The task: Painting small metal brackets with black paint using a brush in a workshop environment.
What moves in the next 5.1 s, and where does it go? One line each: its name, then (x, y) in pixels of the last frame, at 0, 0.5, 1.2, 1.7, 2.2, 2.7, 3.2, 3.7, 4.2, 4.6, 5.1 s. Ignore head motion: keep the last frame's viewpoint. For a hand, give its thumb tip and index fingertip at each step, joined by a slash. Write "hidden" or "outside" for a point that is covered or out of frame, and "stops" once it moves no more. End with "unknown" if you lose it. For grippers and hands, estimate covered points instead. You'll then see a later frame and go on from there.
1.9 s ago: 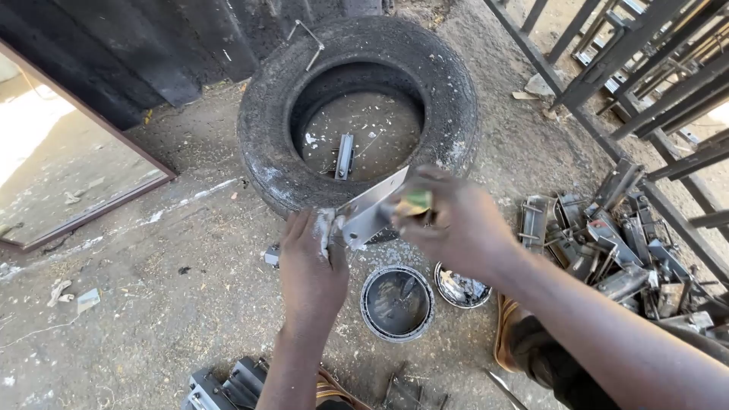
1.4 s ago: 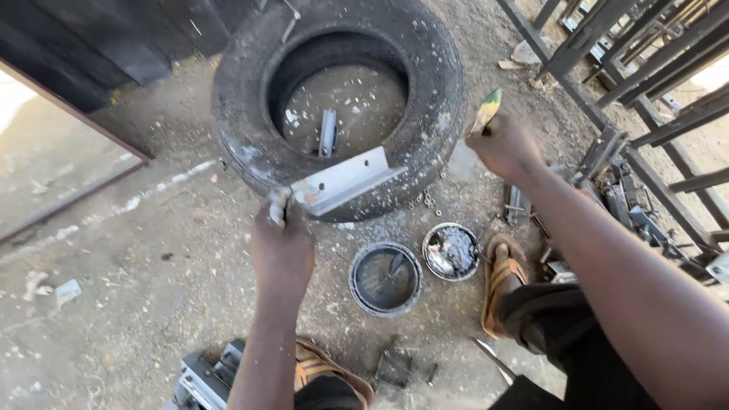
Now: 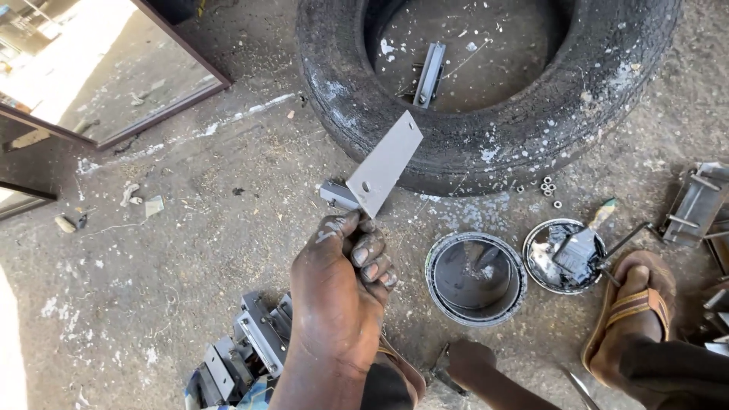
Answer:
grey metal angle bracket with holes: (384, 165) (365, 134) (488, 174) (522, 164) (528, 166) (540, 167) (537, 175) (544, 186) (562, 171) (566, 174) (562, 169)
flat metal bar with two bolts: (448, 372) (474, 394) outside hidden hidden hidden hidden (670, 273) (665, 240) (697, 263) (661, 261)
left hand: (352, 222)/(358, 231) (361, 216)/(344, 234) (428, 228)/(426, 240) (440, 213)/(440, 243) (451, 220)/(441, 247) (453, 211)/(451, 246) (451, 222)/(472, 240) (469, 216)/(504, 234) (471, 225)/(501, 230) (475, 231)/(465, 256) (470, 234)/(458, 254)
right hand: (451, 365)/(455, 359) (475, 375)/(486, 374) (695, 219)/(600, 206) (700, 273)/(621, 230) (667, 275)/(596, 237) (674, 290)/(581, 235) (665, 281)/(595, 233) (605, 243)/(596, 169) (705, 190)/(697, 126) (671, 205)/(670, 166) (680, 192)/(661, 165)

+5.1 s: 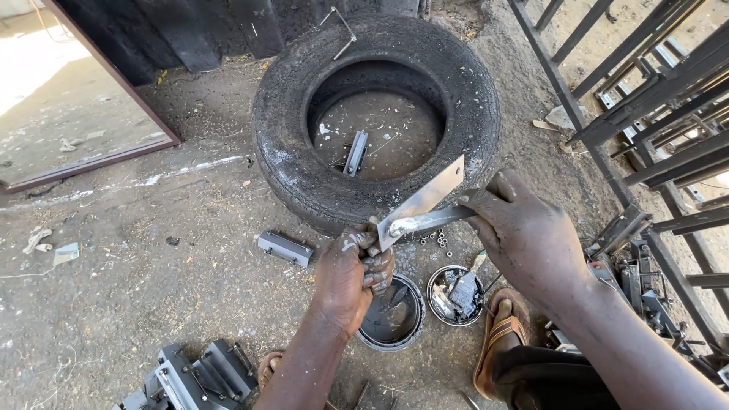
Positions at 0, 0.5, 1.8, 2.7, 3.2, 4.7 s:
grey metal angle bracket with holes: (420, 202) (423, 209) (417, 209) (421, 219) (417, 228) (426, 239)
flat metal bar with two bolts: (433, 220) (456, 221) (465, 227) (464, 224) (457, 251) (446, 250)
left hand: (377, 240)/(369, 249) (377, 239)/(376, 246) (370, 239)/(361, 256) (375, 244)/(392, 254) (384, 239)/(404, 257) (388, 260)/(405, 279)
right hand: (472, 214)/(464, 202) (483, 207)/(480, 202) (481, 205)/(475, 204) (465, 233)/(473, 191) (458, 265)/(440, 208) (470, 235)/(461, 201)

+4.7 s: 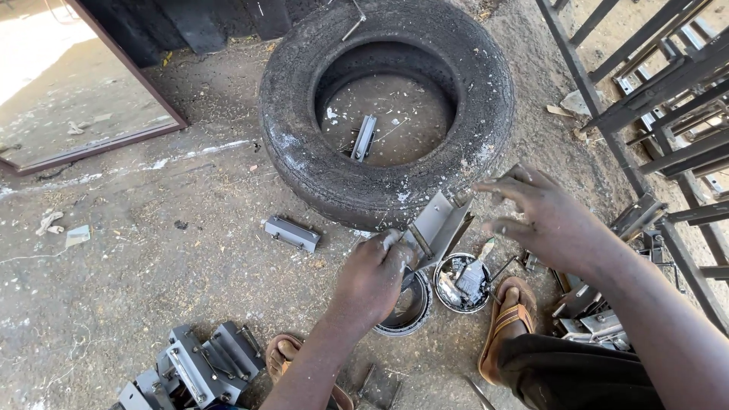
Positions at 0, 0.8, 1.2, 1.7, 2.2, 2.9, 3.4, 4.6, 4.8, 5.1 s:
grey metal angle bracket with holes: (436, 225) (453, 235) (436, 216) (424, 215) (446, 243) (408, 258) (408, 281) (418, 282) (417, 276) (384, 271)
flat metal bar with two bolts: (457, 237) (462, 254) (445, 231) (434, 229) (444, 244) (405, 274) (401, 291) (422, 294) (418, 285) hidden
left hand: (398, 246)/(415, 265) (400, 257)/(415, 265) (378, 239)/(388, 242) (380, 240)/(383, 246) (404, 258)/(404, 258) (361, 235)/(370, 234) (326, 212)/(328, 210) (414, 285)/(407, 283) (417, 275)/(411, 273) (391, 266)/(382, 262)
right hand: (482, 222)/(473, 187) (500, 207)/(484, 195) (484, 212)/(481, 187) (476, 206)/(480, 190) (478, 200)/(476, 187) (450, 270)/(442, 263) (415, 273)/(420, 280) (422, 270)/(417, 271) (421, 261)/(418, 260) (441, 229)/(445, 229)

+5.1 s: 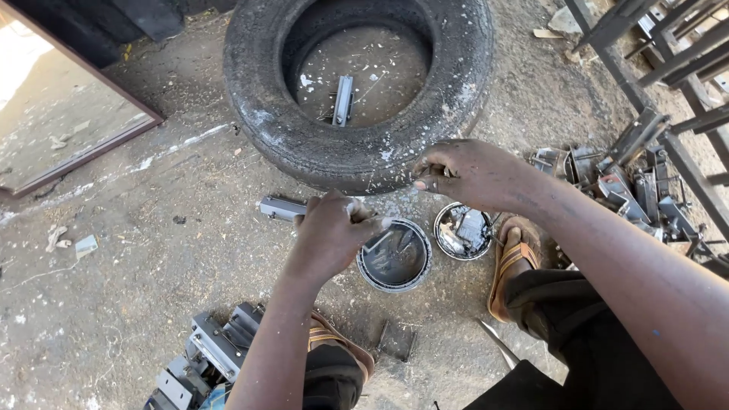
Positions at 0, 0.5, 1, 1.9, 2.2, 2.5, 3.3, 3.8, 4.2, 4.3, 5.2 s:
grey metal angle bracket with holes: (370, 231) (356, 217) (334, 206) (339, 197) (329, 200) (320, 200) (311, 192) (308, 183) (302, 179) (299, 176) (327, 172)
paintbrush with green-tipped handle: (473, 223) (473, 223) (473, 206) (468, 200) (468, 197) (420, 184) (376, 228) (378, 257) (390, 244) (397, 233) (420, 152)
left hand: (376, 225)/(368, 224) (361, 222)/(356, 229) (330, 211)/(320, 216) (315, 203)/(310, 200) (311, 203)/(303, 199) (303, 199)/(294, 198) (296, 185)/(291, 181) (307, 174)/(309, 176) (286, 173)/(301, 177) (282, 175)/(297, 176) (304, 163)/(309, 160)
right hand: (418, 180)/(425, 179) (464, 185)/(466, 177) (471, 205)/(475, 211) (467, 214)/(485, 210) (468, 206)/(472, 213) (420, 207)/(420, 199) (391, 246)/(399, 249) (394, 265)/(403, 269) (420, 240)/(419, 235) (432, 224)/(430, 224) (418, 171)/(410, 159)

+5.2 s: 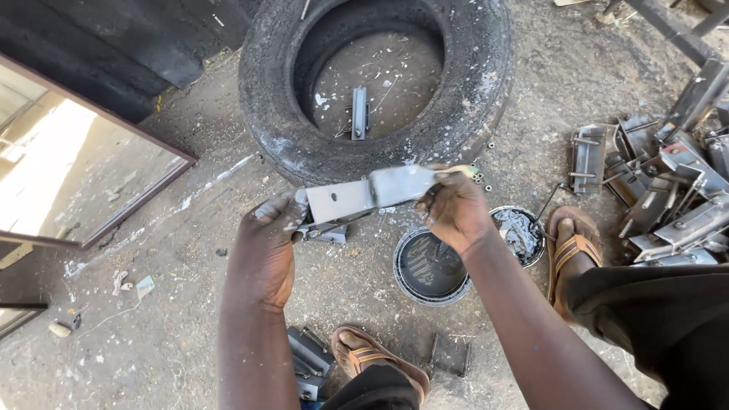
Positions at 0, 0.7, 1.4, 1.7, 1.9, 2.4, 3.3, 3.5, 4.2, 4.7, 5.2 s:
grey metal angle bracket with holes: (341, 202) (350, 202) (365, 205) (353, 204) (354, 204) (362, 205) (429, 250) (432, 248) (434, 246) (429, 245) (443, 252)
paintbrush with green-tipped handle: (424, 180) (433, 198) (444, 188) (430, 169) (426, 181) (447, 192) (510, 197) (502, 202) (487, 206) (469, 210) (487, 207)
flat metal bar with two bolts: (336, 223) (345, 225) (352, 226) (345, 224) (346, 224) hidden hidden hidden hidden hidden hidden
left hand: (315, 197)/(321, 192) (317, 197)/(321, 195) (343, 195)/(349, 195) (338, 201)/(343, 199) (341, 200)/(346, 194) (349, 208)/(353, 205) (413, 276)/(406, 255) (418, 276)/(410, 261) (423, 272)/(421, 263) (434, 266)/(429, 271) (440, 278)/(437, 271)
right hand: (441, 180)/(431, 169) (447, 197)/(443, 190) (450, 186)/(448, 180) (438, 168)/(434, 157) (424, 183)/(420, 175) (450, 187)/(446, 185) (513, 185)/(515, 195) (501, 191)/(501, 200) (487, 198)/(484, 205) (468, 203)/(465, 211) (488, 201)/(485, 209)

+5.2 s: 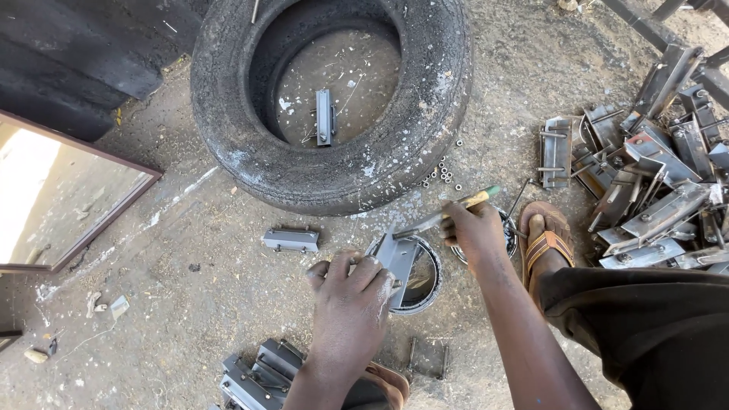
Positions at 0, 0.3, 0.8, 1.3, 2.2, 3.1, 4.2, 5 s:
grey metal angle bracket with holes: (394, 266) (404, 271) (403, 271) (402, 273) (384, 251) (331, 258) (316, 237) (246, 235)
paintbrush with green-tipped handle: (445, 213) (466, 215) (467, 214) (471, 228) (446, 196) (422, 233) (479, 244) (479, 244)
flat metal bar with two bolts: (429, 358) (429, 358) (429, 358) (429, 358) (429, 358) (429, 358) (429, 358) (387, 382)
left hand: (393, 293)/(387, 289) (398, 297)/(389, 293) (397, 288)/(395, 302) (393, 295)/(393, 294) (370, 276)/(354, 263) (326, 251)/(333, 254) (287, 242)/(299, 253) (225, 231)/(224, 229)
right hand: (447, 206)/(443, 215) (465, 204)/(470, 219) (467, 209)/(468, 216) (466, 215)/(468, 232) (444, 197)/(436, 192) (431, 219)/(423, 227) (435, 337)/(442, 336) (391, 369)/(381, 377)

